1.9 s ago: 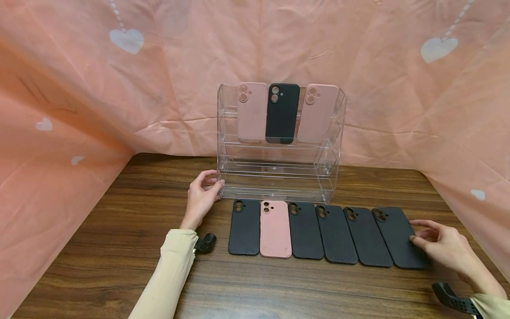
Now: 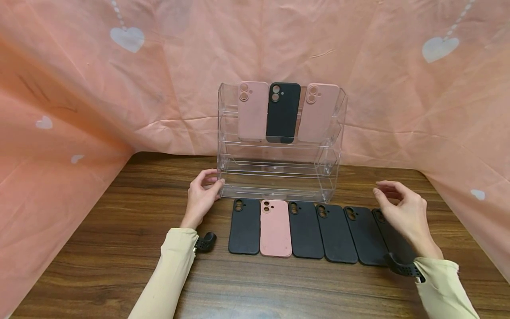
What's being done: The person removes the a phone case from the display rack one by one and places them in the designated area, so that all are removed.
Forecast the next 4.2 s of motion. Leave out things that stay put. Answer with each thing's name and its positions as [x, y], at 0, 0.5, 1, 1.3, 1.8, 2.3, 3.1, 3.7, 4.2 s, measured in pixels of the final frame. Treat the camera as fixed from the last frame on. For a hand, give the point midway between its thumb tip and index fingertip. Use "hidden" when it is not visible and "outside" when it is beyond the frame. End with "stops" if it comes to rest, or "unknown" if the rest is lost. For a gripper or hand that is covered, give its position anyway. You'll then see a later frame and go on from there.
left hand: [226, 175] [226, 175] [226, 175] [226, 175] [226, 175] [226, 173] [222, 146] [233, 116] [242, 98]
right hand: [380, 187] [364, 171] [351, 157] [345, 154] stops

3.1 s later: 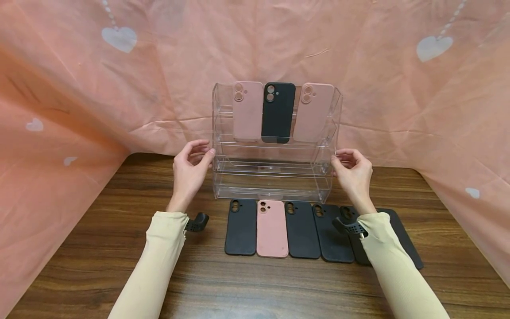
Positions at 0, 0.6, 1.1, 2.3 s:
left hand: [217, 146] [227, 117] [236, 99] [240, 96]

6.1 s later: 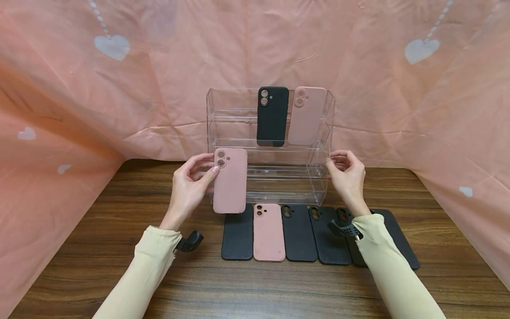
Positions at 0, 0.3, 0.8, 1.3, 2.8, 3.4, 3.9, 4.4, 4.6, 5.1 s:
pink phone case: [230, 180] [225, 188] [216, 198] [208, 211] [206, 230] stops
left hand: [221, 162] [217, 167] [208, 176] [203, 188] [206, 207] [205, 210] [205, 212] [204, 200] [208, 190] [218, 177]

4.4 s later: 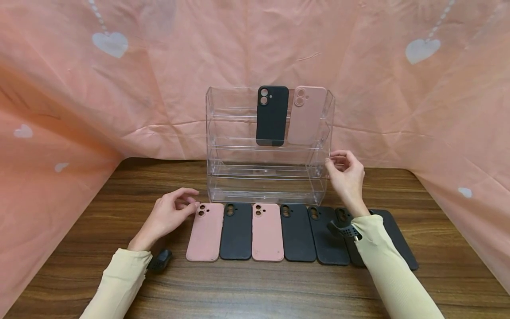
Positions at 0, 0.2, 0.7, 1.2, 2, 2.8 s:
left hand: [203, 199] [207, 190] [217, 177] [233, 157] [250, 126] [261, 114]

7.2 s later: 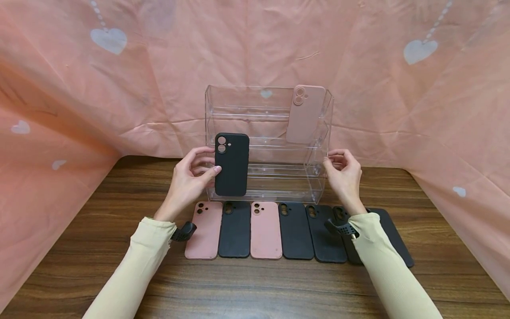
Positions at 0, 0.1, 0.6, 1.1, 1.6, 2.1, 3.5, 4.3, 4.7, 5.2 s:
black phone case: [232, 164] [228, 166] [212, 175] [198, 187] [186, 199] [176, 211] [174, 226] stops
left hand: [223, 159] [220, 161] [203, 169] [189, 180] [178, 191] [169, 202] [172, 216] [172, 212] [183, 202] [200, 188]

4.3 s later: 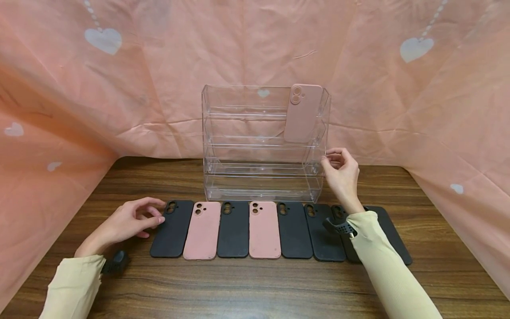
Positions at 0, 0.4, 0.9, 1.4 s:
left hand: [170, 213] [181, 203] [197, 189] [214, 174]

